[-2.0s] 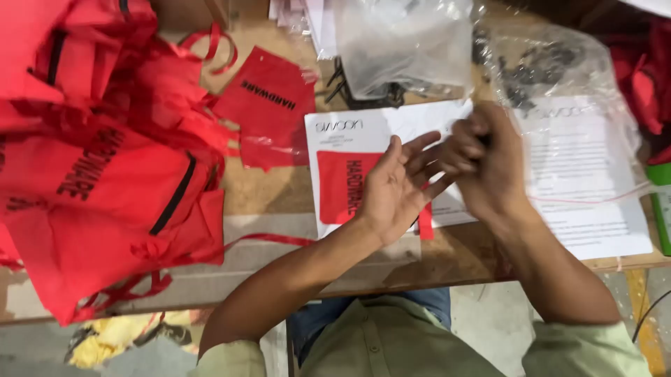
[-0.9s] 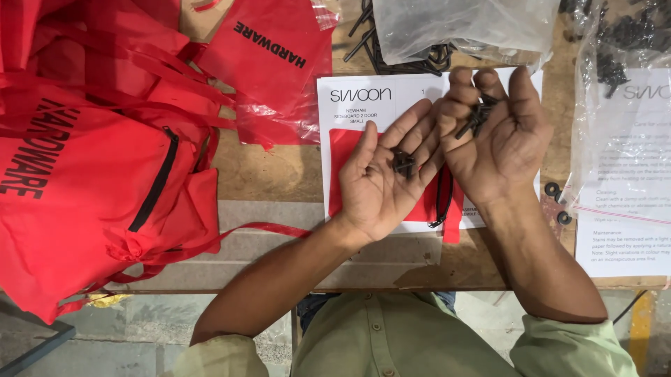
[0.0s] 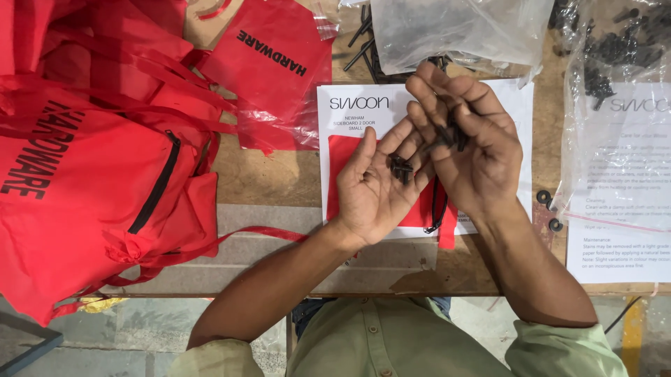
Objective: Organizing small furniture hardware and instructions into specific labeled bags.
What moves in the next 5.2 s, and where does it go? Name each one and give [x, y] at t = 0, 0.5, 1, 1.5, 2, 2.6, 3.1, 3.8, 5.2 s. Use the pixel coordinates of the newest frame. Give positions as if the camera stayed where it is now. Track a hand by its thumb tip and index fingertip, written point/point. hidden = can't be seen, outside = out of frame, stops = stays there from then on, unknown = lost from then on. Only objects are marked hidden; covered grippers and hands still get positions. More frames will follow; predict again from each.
bunch of black screws: [401, 168] [405, 161] [406, 163] [408, 161] [409, 158] [420, 168] [420, 166] [426, 169] [424, 170]
left hand: [365, 132]/[414, 122] [370, 128]/[423, 114] [371, 131]/[424, 117] [391, 137]/[421, 118] [389, 132]/[428, 110] [409, 165]/[442, 124] [411, 165]/[444, 122] [401, 131]/[455, 120] [401, 127]/[456, 120]
right hand: [463, 111]/[452, 85] [458, 122]/[453, 124] [453, 133]/[451, 134] [448, 126]/[430, 130] [517, 102]/[499, 92] [664, 234]/[650, 214] outside [474, 202]/[454, 163] [450, 174]/[451, 142]

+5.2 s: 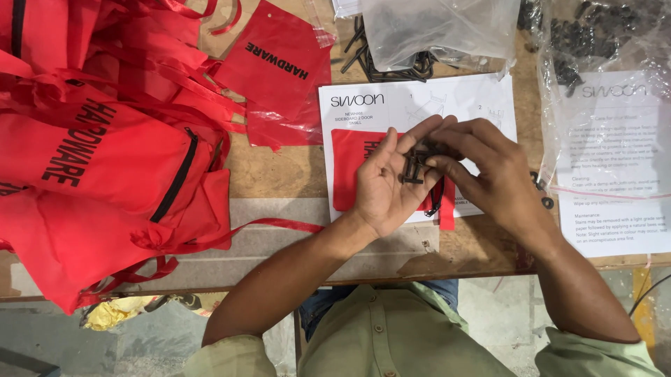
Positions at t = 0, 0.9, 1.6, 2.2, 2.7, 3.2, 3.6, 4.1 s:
small red HARDWARE zip pouch: [351, 168] [351, 168] [380, 169] [404, 180] [420, 187] [434, 223] [443, 198] [432, 196]
bunch of black screws: [415, 164] [466, 177] [477, 189] [456, 198] hidden hidden hidden hidden
left hand: [390, 127]/[439, 118] [457, 155]/[462, 126] [429, 188]/[436, 162] [458, 195]/[471, 175] [442, 206]/[454, 185] [434, 224]/[450, 203] [465, 197]/[470, 177] [468, 211]/[471, 194]
right hand: [439, 165]/[436, 136] [491, 157]/[458, 147] [475, 164]/[450, 163] [506, 147]/[428, 172] [518, 151]/[422, 172] [596, 251]/[562, 230] outside outside

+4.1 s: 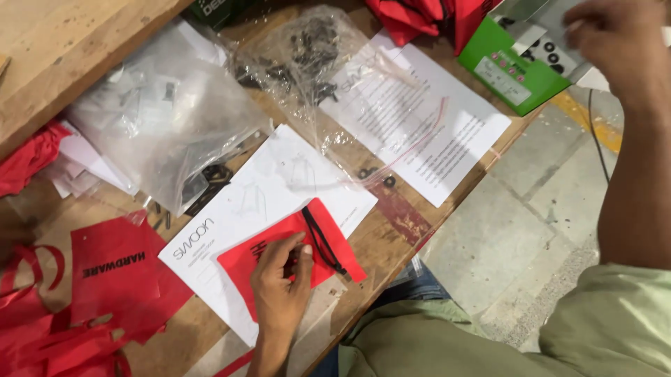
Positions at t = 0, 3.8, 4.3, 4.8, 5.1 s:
small red HARDWARE zip pouch: [291, 251] [280, 265] stops

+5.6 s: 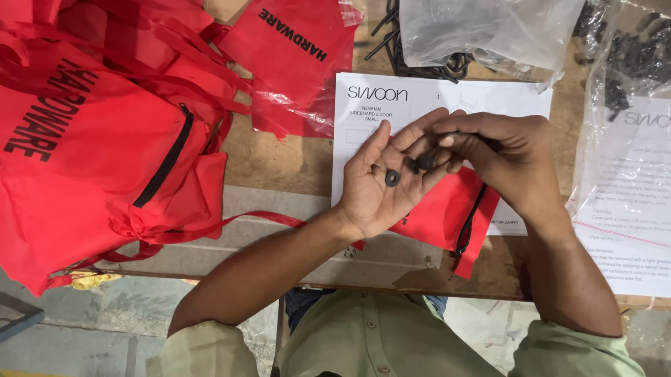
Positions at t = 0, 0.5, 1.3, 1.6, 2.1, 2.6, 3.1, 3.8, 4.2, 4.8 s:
bunch of black washers: [419, 163] [417, 167] [418, 163] [420, 164] [419, 165] [417, 165] [419, 165] [425, 168] [433, 171] [431, 163]
left hand: [384, 122]/[442, 119] [380, 121]/[442, 115] [381, 122]/[441, 118] [382, 123]/[443, 118] [382, 123]/[442, 119] [379, 122]/[444, 114] [378, 124]/[441, 115] [382, 130]/[444, 123] [392, 131]/[454, 129] [394, 121]/[454, 120]
right hand: [454, 138]/[441, 125] [453, 146]/[437, 144] [475, 127]/[455, 108] [467, 132]/[454, 111] [473, 127]/[460, 111] [466, 144]/[458, 142] [457, 162]/[451, 160] [616, 226]/[594, 206] outside [665, 219]/[655, 200]

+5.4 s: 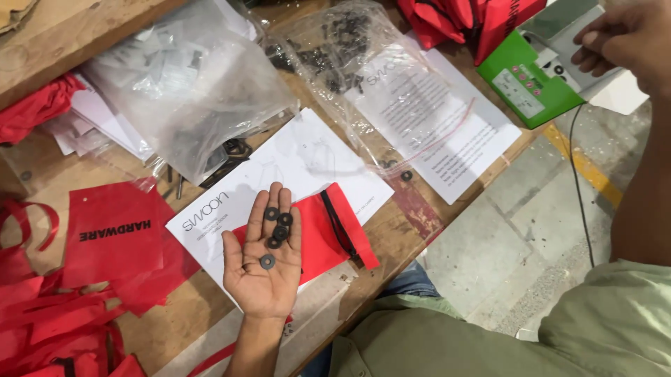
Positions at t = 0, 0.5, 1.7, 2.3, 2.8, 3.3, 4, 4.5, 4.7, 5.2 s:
small red HARDWARE zip pouch: [317, 236] [317, 236] [317, 236] [317, 236] [317, 236] [317, 236] [317, 236] [317, 236] [317, 236] [294, 259]
bunch of black washers: [278, 231] [265, 231] [244, 245] [237, 239] [238, 241] [246, 243] [291, 239] [315, 247] [360, 206] [361, 227]
left hand: [222, 231]/[263, 195] [203, 241]/[248, 195] [180, 259]/[231, 206] [169, 263]/[222, 205] [167, 265]/[222, 206] [183, 264]/[228, 206] [250, 250]/[276, 201] [258, 251]/[288, 210] [304, 234]/[295, 217] [329, 244]/[320, 228]

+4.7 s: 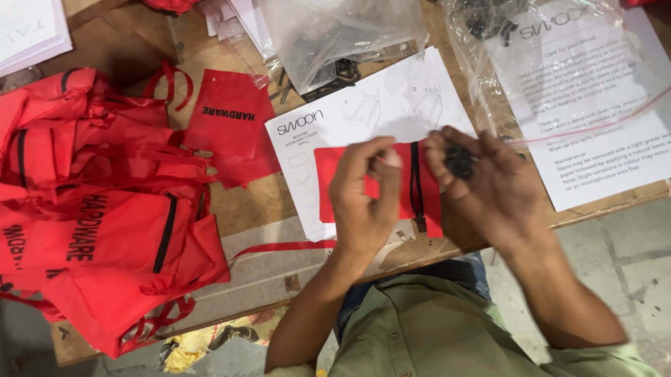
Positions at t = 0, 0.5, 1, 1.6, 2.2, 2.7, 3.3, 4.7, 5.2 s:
small red HARDWARE zip pouch: [383, 186] [370, 182] [378, 179] [370, 181] [365, 186] [315, 207] [316, 182] stops
bunch of black washers: [458, 161] [448, 182] [405, 187] [392, 188] hidden hidden hidden hidden hidden
small clear packet of white parts: hidden hidden hidden hidden hidden hidden hidden outside [343, 120]
left hand: [387, 159]/[385, 141] [407, 183]/[405, 164] [395, 194]/[393, 175] [375, 207]/[373, 187] [364, 205]/[360, 186] [281, 196]/[269, 181] [364, 174]/[359, 165] [342, 134]/[341, 111] [330, 119]/[338, 110]
right hand: [483, 134]/[443, 138] [460, 152]/[426, 161] [429, 143]/[399, 170] [410, 152]/[376, 160] [409, 199]/[378, 189] [466, 178]/[449, 168] [419, 157]/[401, 142] outside [364, 34]/[348, 12]

